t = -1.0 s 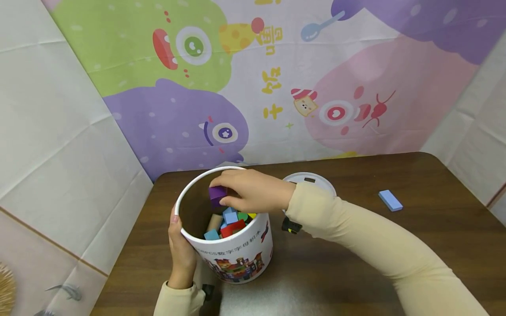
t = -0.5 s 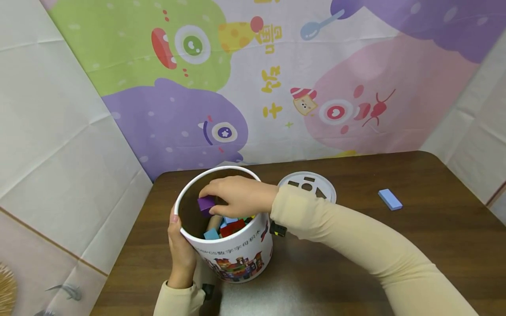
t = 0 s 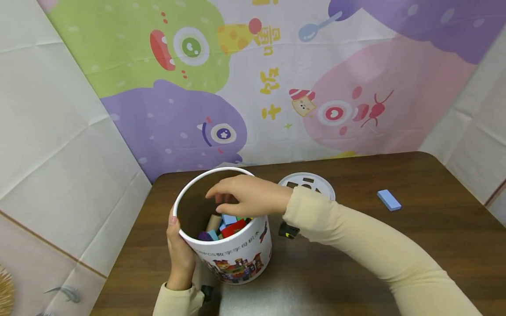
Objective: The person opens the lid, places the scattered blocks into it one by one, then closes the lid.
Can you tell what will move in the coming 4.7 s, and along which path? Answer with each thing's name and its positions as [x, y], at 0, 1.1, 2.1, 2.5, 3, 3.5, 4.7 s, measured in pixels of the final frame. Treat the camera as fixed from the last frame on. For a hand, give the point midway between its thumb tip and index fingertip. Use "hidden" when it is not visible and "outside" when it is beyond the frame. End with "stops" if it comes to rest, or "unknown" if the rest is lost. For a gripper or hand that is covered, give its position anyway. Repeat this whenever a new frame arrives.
light blue rectangular block: [388, 200] hidden [387, 198] [388, 198] [387, 199] [384, 188] [299, 169]
right hand: [213, 202] [311, 176] [375, 192] [379, 196] [378, 199] [374, 188] [291, 172]

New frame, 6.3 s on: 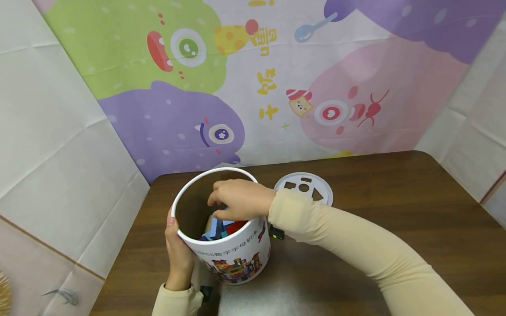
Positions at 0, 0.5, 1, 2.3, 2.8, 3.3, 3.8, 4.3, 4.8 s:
white shape-sorter lid: [304, 195] [304, 195] [304, 195] [304, 195] [302, 196] [303, 195] [301, 189] [292, 178] [265, 167]
right hand: [212, 208] [210, 202] [252, 166] [320, 183] [321, 184] [318, 175] [308, 163] [290, 155] [267, 162]

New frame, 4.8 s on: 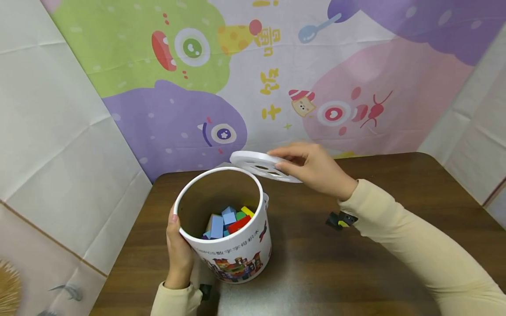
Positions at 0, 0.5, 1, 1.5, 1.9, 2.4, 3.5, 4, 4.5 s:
white shape-sorter lid: [266, 166] [242, 174] [222, 195] [216, 203] stops
right hand: [269, 162] [246, 190] [229, 222] [222, 236] [223, 238] [231, 210] [245, 183] [252, 181] unknown

